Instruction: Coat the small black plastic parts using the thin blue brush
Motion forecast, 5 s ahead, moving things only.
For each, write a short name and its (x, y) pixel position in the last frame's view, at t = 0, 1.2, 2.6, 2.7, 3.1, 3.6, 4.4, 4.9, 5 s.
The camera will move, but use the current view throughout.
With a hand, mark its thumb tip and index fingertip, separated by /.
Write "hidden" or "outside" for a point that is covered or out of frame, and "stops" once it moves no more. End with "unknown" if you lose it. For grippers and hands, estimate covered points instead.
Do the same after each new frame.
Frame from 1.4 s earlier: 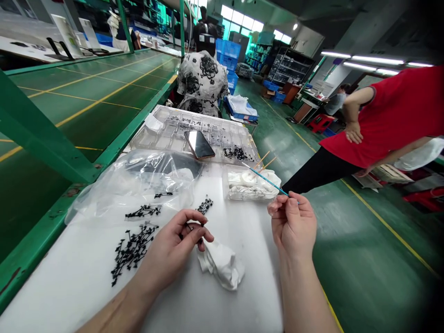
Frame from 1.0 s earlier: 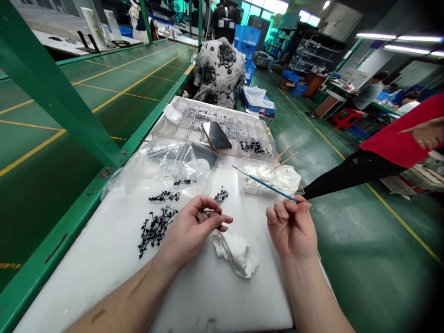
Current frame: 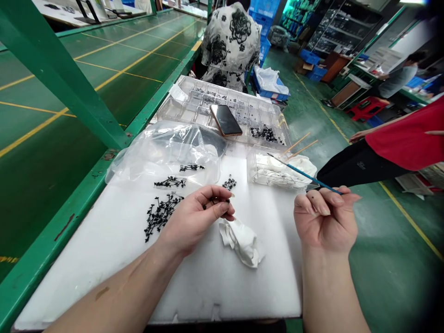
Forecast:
thin blue brush: (305, 175) (293, 173) (293, 181) (294, 184) (289, 185) (289, 188) (285, 191) (280, 195) (279, 195)
small black plastic stem part: (225, 201) (224, 196) (228, 202) (227, 200) (224, 196) (223, 196) (220, 193) stops
left hand: (232, 202)/(230, 199) (228, 194)/(227, 196) (234, 201)/(235, 194) (232, 197)/(233, 195) (226, 195)/(233, 194) (229, 195)/(229, 195) (224, 190)/(221, 204) stops
right hand: (356, 194)/(345, 191) (340, 190)/(332, 187) (342, 196)/(334, 193) (344, 199)/(336, 195) (341, 197)/(331, 195) (340, 199)/(332, 197) (337, 200)/(326, 198) (331, 203)/(322, 201) (331, 203)/(321, 201)

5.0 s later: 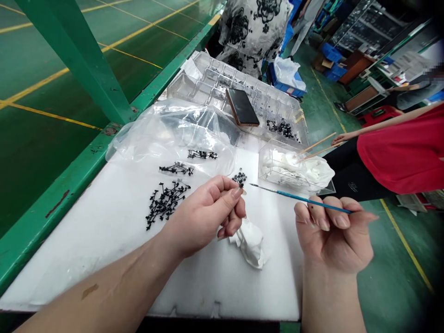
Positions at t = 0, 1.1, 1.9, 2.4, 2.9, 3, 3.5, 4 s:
thin blue brush: (301, 198) (293, 200) (311, 161) (257, 159) (298, 159) (300, 163) (252, 163) (251, 163)
small black plastic stem part: (240, 186) (242, 188) (230, 174) (228, 172) (228, 178) (230, 179) (235, 179) (238, 187)
left hand: (244, 188)/(239, 200) (245, 190)/(241, 205) (234, 175)/(229, 185) (232, 173)/(229, 185) (233, 175)/(228, 187) (234, 176)/(228, 188) (238, 179)/(232, 189) (244, 187)/(238, 199)
right hand: (372, 215)/(353, 211) (359, 212)/(345, 209) (284, 187)/(278, 188) (250, 180)/(249, 185) (260, 177)/(265, 174) (265, 181)/(269, 179) (248, 180)/(248, 181) (248, 179)/(250, 182)

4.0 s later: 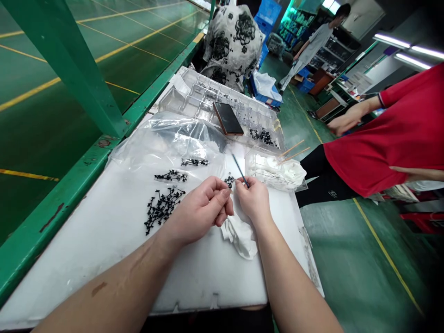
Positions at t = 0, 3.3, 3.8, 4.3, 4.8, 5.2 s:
thin blue brush: (239, 167) (352, 140) stops
small black plastic stem part: (228, 189) (230, 184) (234, 197) (231, 200) (235, 201) (239, 202)
left hand: (233, 188)/(229, 198) (235, 189)/(226, 194) (238, 200)/(230, 210) (236, 202)/(226, 212) (237, 203)/(231, 216) (241, 203)/(234, 216)
right hand: (237, 182)/(238, 184) (291, 236)/(289, 241) (290, 237)/(288, 244) stops

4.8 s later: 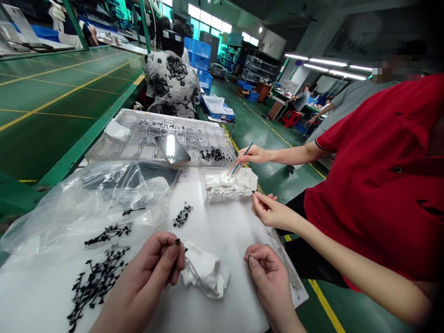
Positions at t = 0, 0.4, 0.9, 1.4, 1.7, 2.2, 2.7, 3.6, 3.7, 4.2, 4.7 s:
left hand: (176, 246)/(178, 260) (178, 245)/(179, 259) (180, 246)/(182, 257) (181, 247)/(182, 259) (181, 246)/(182, 261) (181, 249)/(183, 260) (180, 250)/(183, 258) (181, 253)/(181, 263) (182, 253)/(182, 262) (182, 252)/(183, 262) (181, 243)/(180, 244)
right hand: (250, 257)/(253, 264) (250, 256)/(253, 261) (250, 255)/(252, 260) (250, 256)/(252, 260) (250, 255)/(251, 259) (248, 260)/(250, 259) (251, 237)/(250, 235) (247, 255)/(248, 259) (247, 256)/(248, 259) (247, 256)/(248, 260) (242, 260)/(238, 257)

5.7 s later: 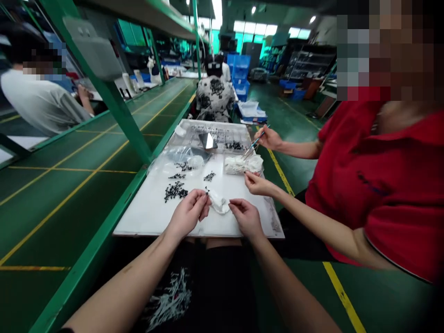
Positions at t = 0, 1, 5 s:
small black plastic stem part: (207, 192) (202, 193) (205, 177)
left hand: (208, 194)/(208, 203) (201, 194)/(203, 198) (201, 172)/(202, 181)
right hand: (229, 204)/(229, 204) (204, 196)/(202, 188) (227, 187)/(228, 185)

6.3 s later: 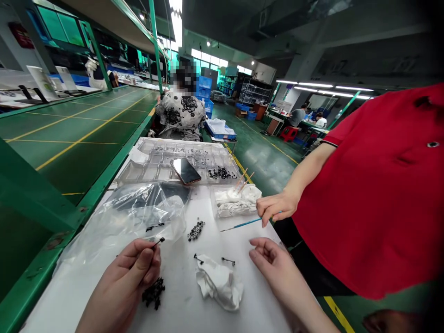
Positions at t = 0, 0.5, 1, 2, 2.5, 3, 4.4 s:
thin blue brush: (246, 223) (246, 238) (247, 233) (241, 246) (243, 220) (228, 187) (196, 245)
small black plastic stem part: (158, 242) (158, 242) (167, 247) (182, 251) (180, 253) (182, 260) (186, 271)
small black plastic stem part: (228, 261) (228, 261) (228, 261) (228, 261) (233, 233) (218, 209) (191, 272)
left hand: (154, 246)/(152, 252) (154, 245)/(154, 251) (163, 246)/(161, 253) (173, 251)/(173, 260) (174, 250)/(172, 261) (174, 253)/(175, 264) (186, 264)/(187, 272)
right hand: (250, 249)/(251, 248) (248, 230)/(251, 239) (270, 251)/(259, 254) (235, 264)/(231, 248) (237, 237)/(232, 231) (224, 210)/(220, 203) (192, 272)/(190, 275)

